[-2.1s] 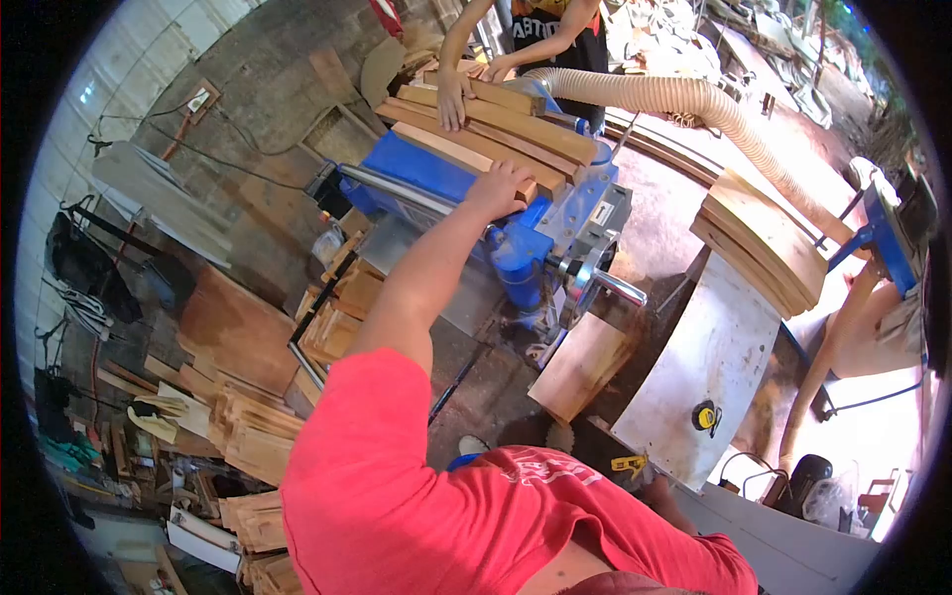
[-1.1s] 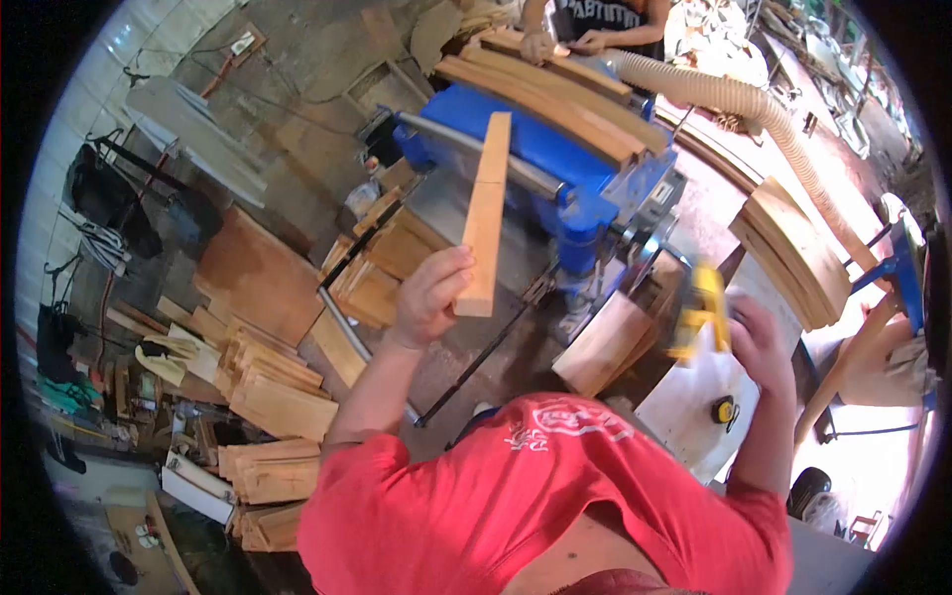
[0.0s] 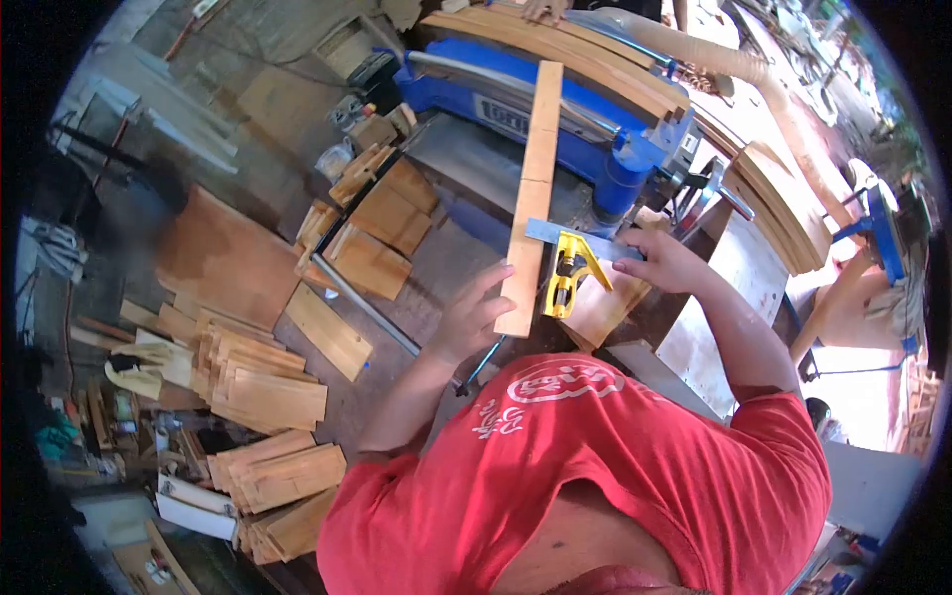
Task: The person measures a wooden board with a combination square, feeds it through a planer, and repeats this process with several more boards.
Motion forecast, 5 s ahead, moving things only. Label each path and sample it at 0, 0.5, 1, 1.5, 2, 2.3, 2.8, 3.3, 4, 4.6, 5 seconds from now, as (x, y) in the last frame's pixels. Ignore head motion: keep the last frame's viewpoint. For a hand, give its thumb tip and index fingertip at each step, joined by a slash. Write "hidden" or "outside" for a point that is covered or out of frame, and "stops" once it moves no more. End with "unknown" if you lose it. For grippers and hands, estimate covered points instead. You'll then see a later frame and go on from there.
yellow combination square: (577, 259) (700, 349) (716, 337) (740, 317) hidden hidden hidden hidden hidden hidden hidden
short wooden board: (535, 193) (710, 167) (654, 159) (639, 158) (457, 211) (381, 217) (375, 158) (393, 154) (395, 150) (413, 135) (413, 135)
left hand: (510, 316)/(512, 305) (547, 312)/(537, 291) (555, 302)/(532, 282) (497, 309)/(474, 304) (427, 337)/(415, 327) (427, 324)/(416, 317) (458, 274)/(445, 268) (472, 259)/(460, 254) (486, 236)/(473, 229) (488, 234)/(464, 208) (404, 327)/(400, 322)
right hand: (618, 267)/(616, 256) (700, 365)/(705, 372) (749, 242)/(776, 224) (702, 227)/(704, 216) (636, 160)/(651, 128) (546, 114)/(575, 87) (542, 107)/(573, 83) stops

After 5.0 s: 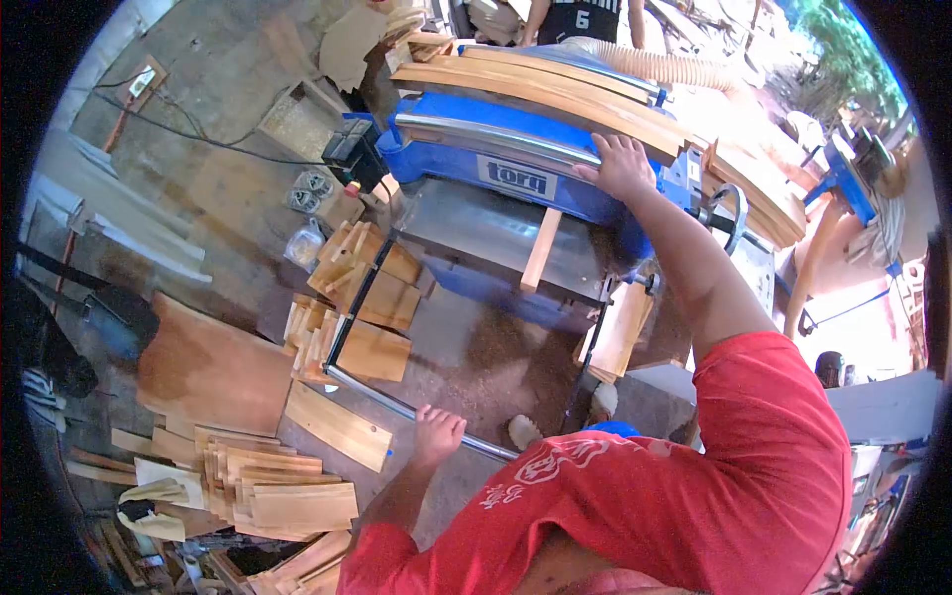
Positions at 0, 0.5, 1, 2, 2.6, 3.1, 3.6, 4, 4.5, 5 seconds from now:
long wooden board: (543, 97) (543, 97) (543, 97) (543, 97) (543, 97) (543, 97) (535, 93) (584, 149) (490, 281) (494, 343)
left hand: (465, 425)/(457, 420) (466, 417)/(456, 425) (465, 416)/(455, 423) (464, 415)/(455, 422) (461, 411)/(451, 421) (462, 412)/(454, 420) (464, 409)/(457, 414) (577, 197)/(593, 194) (506, 372)/(491, 356) (482, 437)/(459, 413)
right hand: (578, 167)/(599, 134) (578, 169)/(599, 136) (579, 167)/(600, 135) (579, 167)/(599, 139) (639, 156)/(644, 136) (646, 149)/(637, 126) (666, 149)/(651, 123) (724, 228)/(697, 217) (555, 396)/(547, 372) (489, 361)/(485, 361)

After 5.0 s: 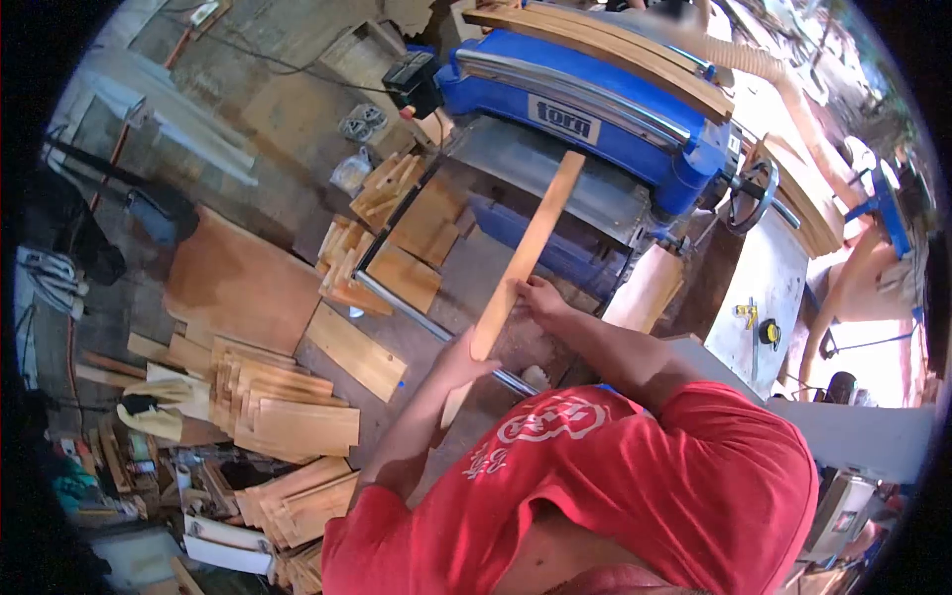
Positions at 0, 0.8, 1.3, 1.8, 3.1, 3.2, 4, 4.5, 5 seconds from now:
long wooden board: (521, 268) (549, 210) (557, 199) (560, 188) (541, 204) stops
long wooden board: (602, 48) (602, 48) (602, 48) (600, 41) (465, 256) (467, 263) (472, 234) (499, 210) (507, 193)
left hand: (493, 354)/(475, 327) (518, 285)/(501, 266) (530, 266)/(512, 253) (538, 247)/(517, 221) (451, 291)/(478, 313) (453, 296)/(478, 319) (444, 335)/(437, 319) (466, 293)/(454, 285) (480, 267)/(465, 260)
right hand: (513, 281)/(509, 282) (573, 268)/(567, 275) (707, 106)/(706, 90) (712, 107)/(704, 85) (641, 137)/(657, 109) (642, 132)/(659, 113) (655, 128)/(659, 115) stops

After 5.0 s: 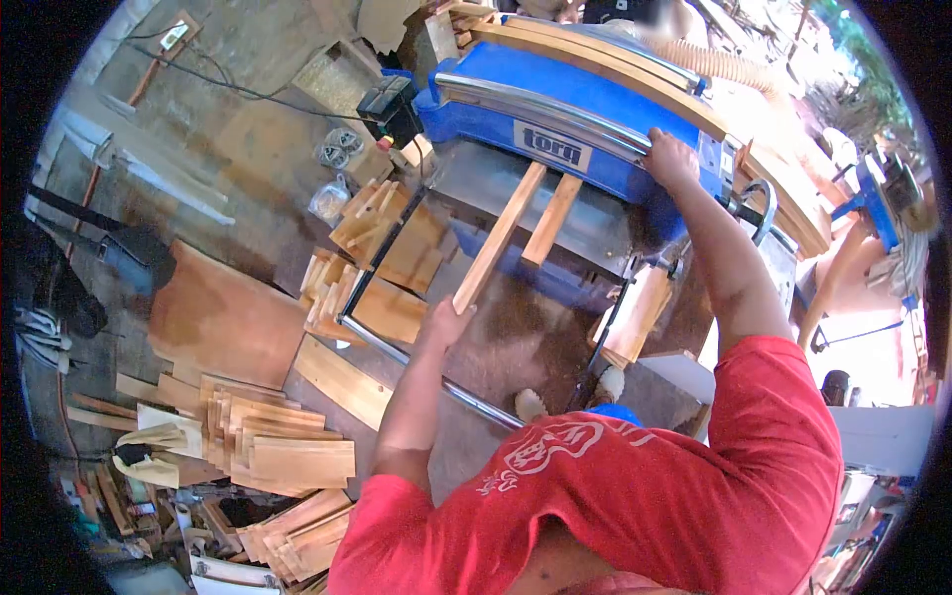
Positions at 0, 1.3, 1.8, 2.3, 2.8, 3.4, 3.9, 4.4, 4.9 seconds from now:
long wooden board: (498, 238) (512, 209) (524, 195) stops
long wooden board: (610, 62) (615, 66) (541, 196) (462, 299) (492, 329) (526, 281) (537, 255) (539, 248) (547, 232)
wooden board: (607, 46) (607, 46) (607, 46) (607, 46) (607, 46) (607, 46) (607, 46) (596, 41) (621, 67)
left hand: (471, 310)/(455, 301) (492, 248)/(471, 248) (545, 221)/(550, 217) (437, 374)/(489, 396) (476, 414)/(471, 406) (508, 370)/(490, 339) (525, 320)/(507, 294) (535, 301)/(508, 287) (544, 274)/(521, 257)
right hand: (649, 156)/(655, 142) (719, 137)/(724, 121) (562, 398)/(584, 331) (643, 183)/(665, 148) (663, 166)/(671, 152) (668, 162)/(673, 151) (648, 161)/(672, 153) (653, 86)/(671, 68) (661, 82)/(668, 107)

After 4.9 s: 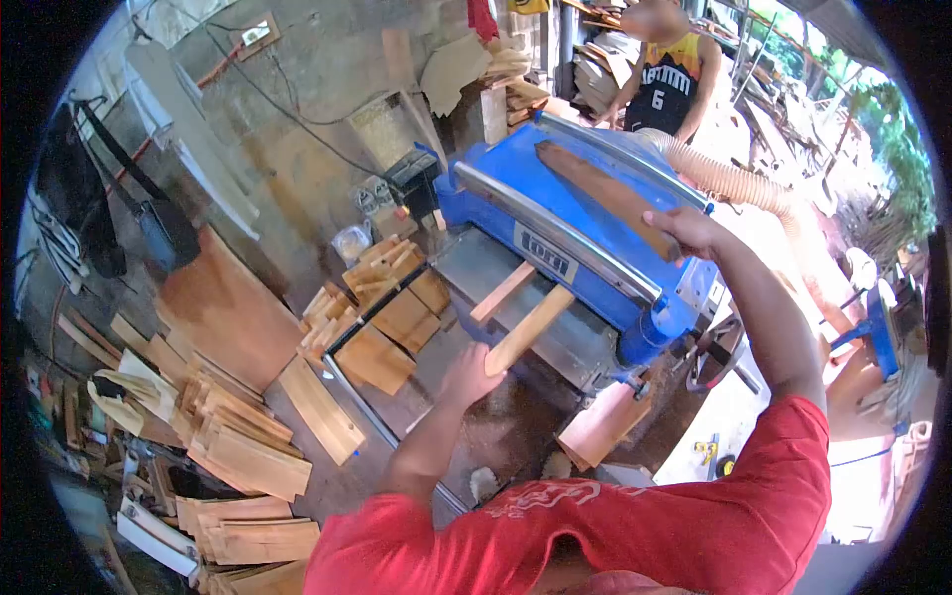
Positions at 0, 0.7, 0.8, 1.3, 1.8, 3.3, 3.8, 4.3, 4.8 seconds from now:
long wooden board: (528, 330) (516, 348) stops
wooden board: (607, 193) (420, 377) (402, 372) (437, 320) (469, 279) (443, 294) stops
left hand: (502, 372)/(486, 351) (434, 411)/(415, 375) (405, 415)/(391, 378) (420, 361)/(415, 327) (469, 312)/(460, 287) (403, 424)/(401, 420) (401, 414)/(398, 419) stops
right hand: (645, 211)/(653, 235) (526, 425)/(539, 380) (574, 355)/(588, 321) (623, 286)/(641, 269) stops

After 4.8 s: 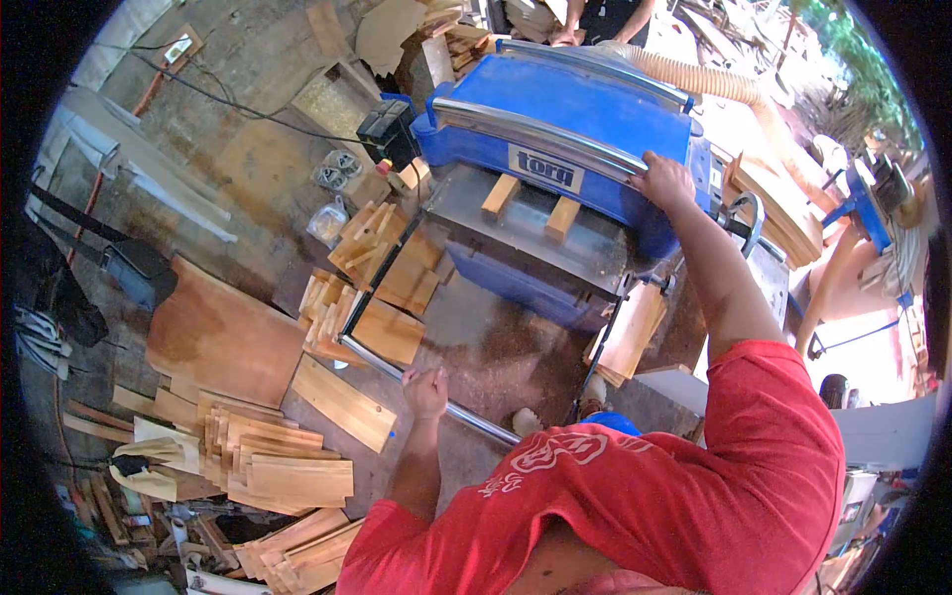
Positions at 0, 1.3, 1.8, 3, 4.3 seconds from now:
yellow combination square: (736, 346) (736, 346) (735, 345) (719, 352) (701, 353)
left hand: (443, 371)/(440, 378) (517, 372)/(513, 369) (585, 363)/(576, 370) (598, 372)/(573, 368) (582, 366)/(565, 365)
right hand: (635, 178)/(648, 165) (645, 195)/(656, 161) (720, 381)/(723, 376) (729, 369)/(733, 372) (717, 362)/(720, 360)

